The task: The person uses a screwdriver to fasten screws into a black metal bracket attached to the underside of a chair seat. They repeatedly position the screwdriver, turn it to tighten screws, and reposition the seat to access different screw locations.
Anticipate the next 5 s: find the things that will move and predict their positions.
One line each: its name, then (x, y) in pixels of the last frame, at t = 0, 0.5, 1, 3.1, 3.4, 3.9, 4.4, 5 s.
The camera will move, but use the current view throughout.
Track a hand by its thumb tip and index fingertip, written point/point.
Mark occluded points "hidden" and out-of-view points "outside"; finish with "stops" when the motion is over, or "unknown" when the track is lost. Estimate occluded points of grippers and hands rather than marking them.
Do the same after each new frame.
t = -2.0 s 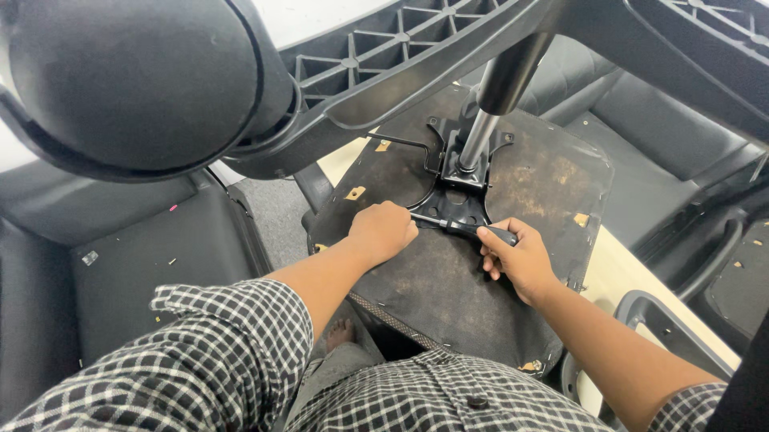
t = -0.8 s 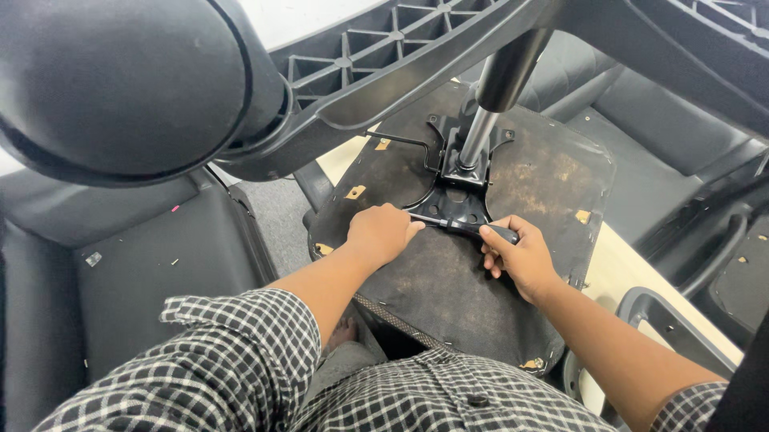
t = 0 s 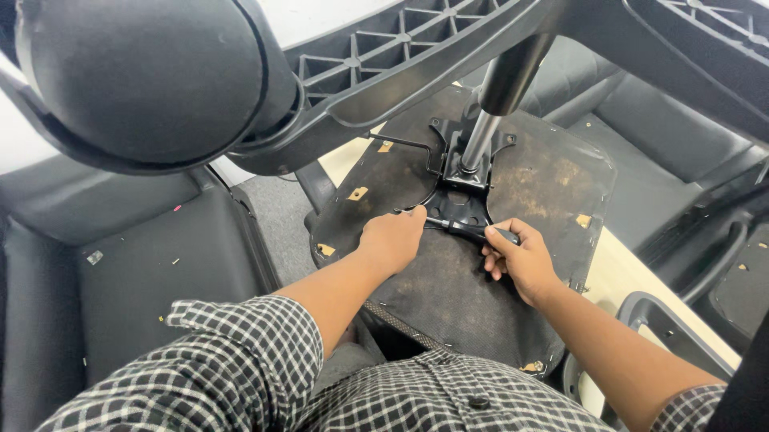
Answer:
black-handled screwdriver: (466, 229) (468, 228) (469, 225) (471, 227) (470, 229) (466, 227) (460, 233) (505, 238)
left hand: (407, 233)/(409, 221) (424, 230)/(399, 233) (421, 225)/(403, 229) (417, 221)/(409, 225) (430, 204)/(420, 216) (404, 219)/(401, 224) (411, 238)/(405, 255) (394, 259)/(381, 270)
right hand: (489, 229)/(489, 236) (491, 228)/(491, 235) (492, 225)/(492, 232) (493, 228)/(492, 234) (491, 229)/(491, 235) (489, 231)/(484, 232) (471, 259)/(485, 252) (513, 264)/(542, 263)

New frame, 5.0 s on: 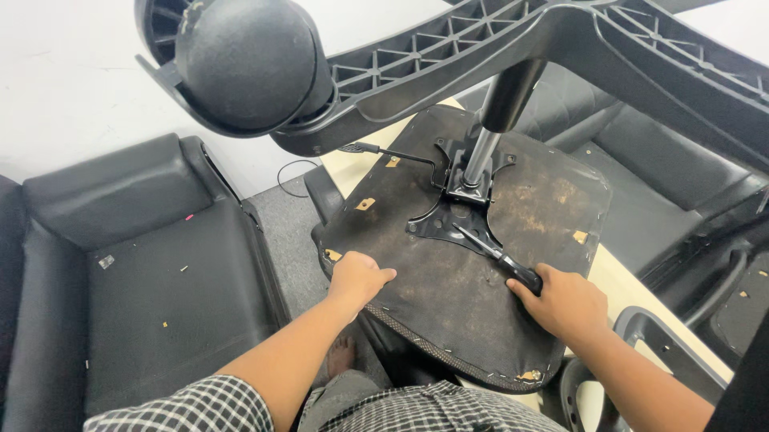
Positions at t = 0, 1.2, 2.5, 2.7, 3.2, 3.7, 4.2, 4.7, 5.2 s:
black-handled screwdriver: (502, 258) (498, 257) (525, 259) (530, 261) (493, 257) (476, 255) (452, 257) (471, 263) (457, 293)
office chair seat with wheeled base: (466, 204) (463, 201) (464, 200) (463, 197) (450, 190) (444, 188) (439, 183) (447, 187) (450, 184)
left hand: (393, 274)/(380, 284) (369, 243)/(357, 265) (384, 263)/(372, 285) (376, 265)/(360, 282) (350, 231)/(341, 247) (364, 244)/(352, 266) (349, 226)/(340, 235) (382, 280)/(362, 301) (410, 344)/(403, 319)
right hand: (510, 283)/(537, 284) (508, 284)/(530, 281) (533, 285)/(545, 288) (539, 289)/(551, 285) (503, 285)/(515, 280) (481, 282)/(502, 286) (459, 283)/(481, 283) (472, 278)/(485, 262) (446, 305)/(461, 277)

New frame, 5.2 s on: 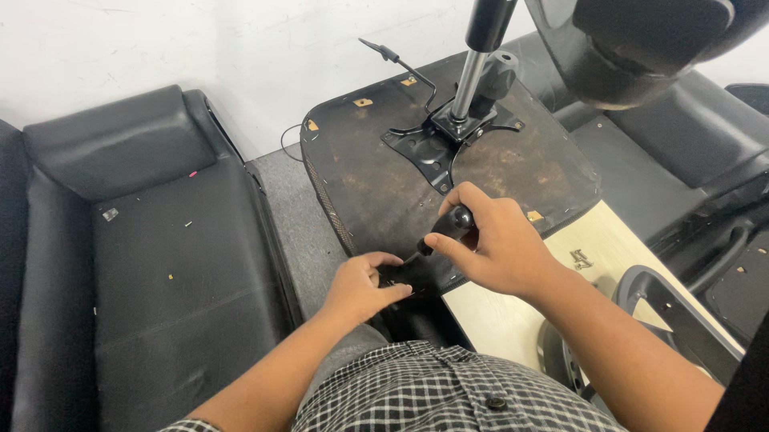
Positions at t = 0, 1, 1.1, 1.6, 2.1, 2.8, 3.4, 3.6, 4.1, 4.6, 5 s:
black-handled screwdriver: (445, 230) (434, 247) (429, 246) (414, 254) (417, 253) (414, 233) (426, 233) (431, 237) (435, 244) stops
left hand: (401, 289)/(395, 267) (410, 290)/(406, 280) (410, 288)/(406, 282) (408, 283)/(406, 276) (414, 294)/(405, 275) (395, 302)/(412, 267) (399, 310)/(412, 259) (405, 307)/(414, 264) (407, 292)/(413, 251) (403, 282)/(400, 246) (405, 286)/(400, 250)
right hand: (433, 241)/(450, 215) (431, 254)/(433, 231) (428, 253)/(432, 232) (412, 270)/(412, 246) (441, 258)/(438, 262) (440, 230)/(416, 237) (442, 228)/(437, 226) (433, 237)/(435, 222) (423, 236)/(450, 222) (428, 241)/(448, 220) (414, 238)/(438, 210)

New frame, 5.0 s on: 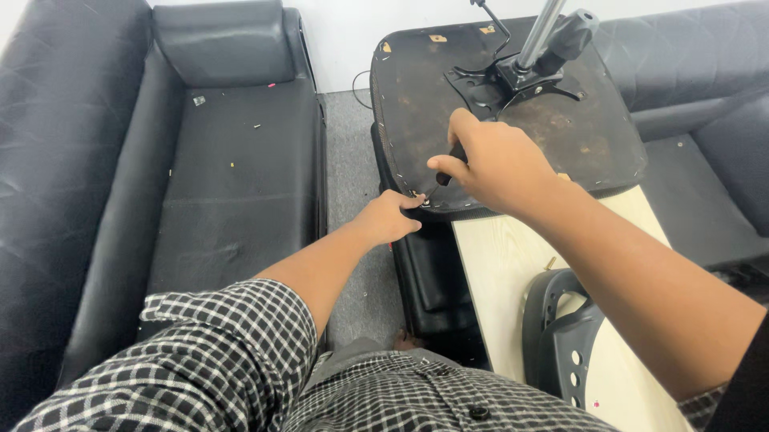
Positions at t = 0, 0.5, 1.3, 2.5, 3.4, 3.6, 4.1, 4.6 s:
black-handled screwdriver: (447, 174) (442, 170) (424, 178) (419, 163) (423, 162) (421, 158) (421, 157) (425, 171)
left hand: (417, 228)/(423, 198) (414, 230)/(426, 205) (421, 223)/(416, 218) (418, 220)/(410, 219) stops
right hand: (432, 162)/(461, 144) (447, 153)/(451, 141) (415, 148)/(440, 145) (417, 144)/(432, 116) (430, 144)/(434, 117) (439, 133)/(433, 103) (434, 139)/(428, 99) (438, 169)/(424, 160)

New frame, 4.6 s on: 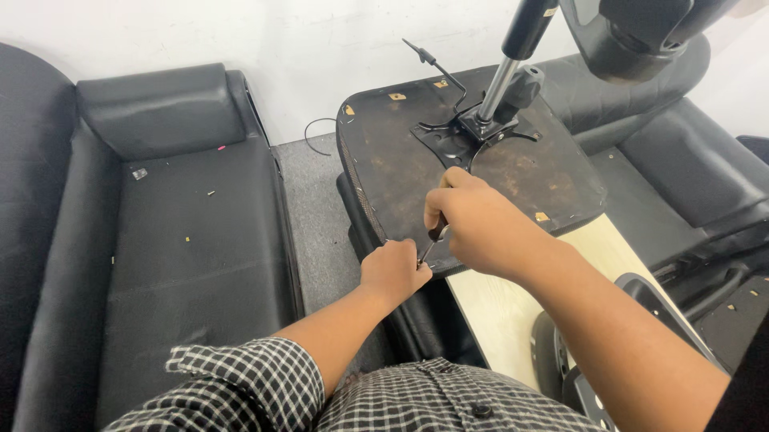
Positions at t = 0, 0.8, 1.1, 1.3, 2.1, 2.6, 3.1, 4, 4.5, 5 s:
black-handled screwdriver: (436, 230) (437, 234) (438, 227) (437, 235) (439, 234) (437, 229) (440, 228) (453, 211) (439, 217) (456, 213)
right hand: (450, 227)/(434, 219) (431, 217)/(456, 215) (446, 231)/(436, 213) (437, 220)/(453, 223) (432, 216)/(455, 222) (435, 210)/(454, 211) (436, 208)/(461, 208) (493, 208)/(490, 213) (457, 239)/(466, 234) (482, 221)/(478, 220)

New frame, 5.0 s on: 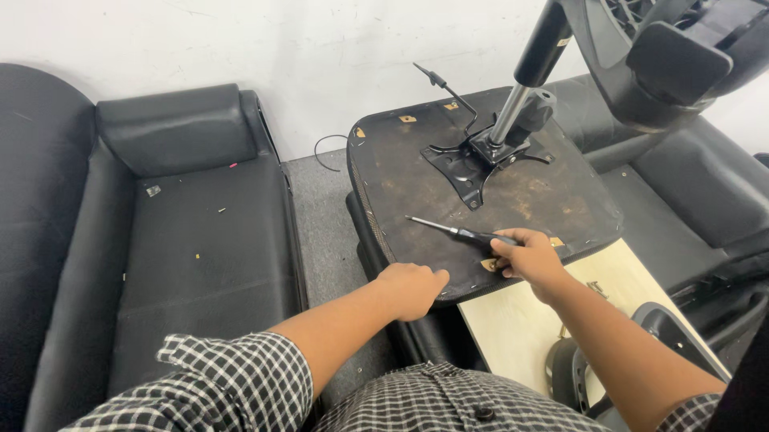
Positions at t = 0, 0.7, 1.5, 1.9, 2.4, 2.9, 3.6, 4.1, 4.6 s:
left hand: (427, 297)/(429, 287) (433, 294)/(426, 292) (435, 292)/(423, 286) (420, 309)/(414, 259) (402, 294)/(417, 272) (419, 306)/(421, 265) (422, 321)/(418, 269) (420, 309)/(418, 279) (415, 322)/(414, 287)
right hand: (494, 243)/(490, 241) (495, 239)/(491, 241) (482, 241)/(486, 221) (424, 294)/(443, 289) (438, 300)/(429, 288) (431, 297)/(432, 289) (428, 294)/(437, 292) (429, 289)/(438, 284) (443, 301)/(429, 299)

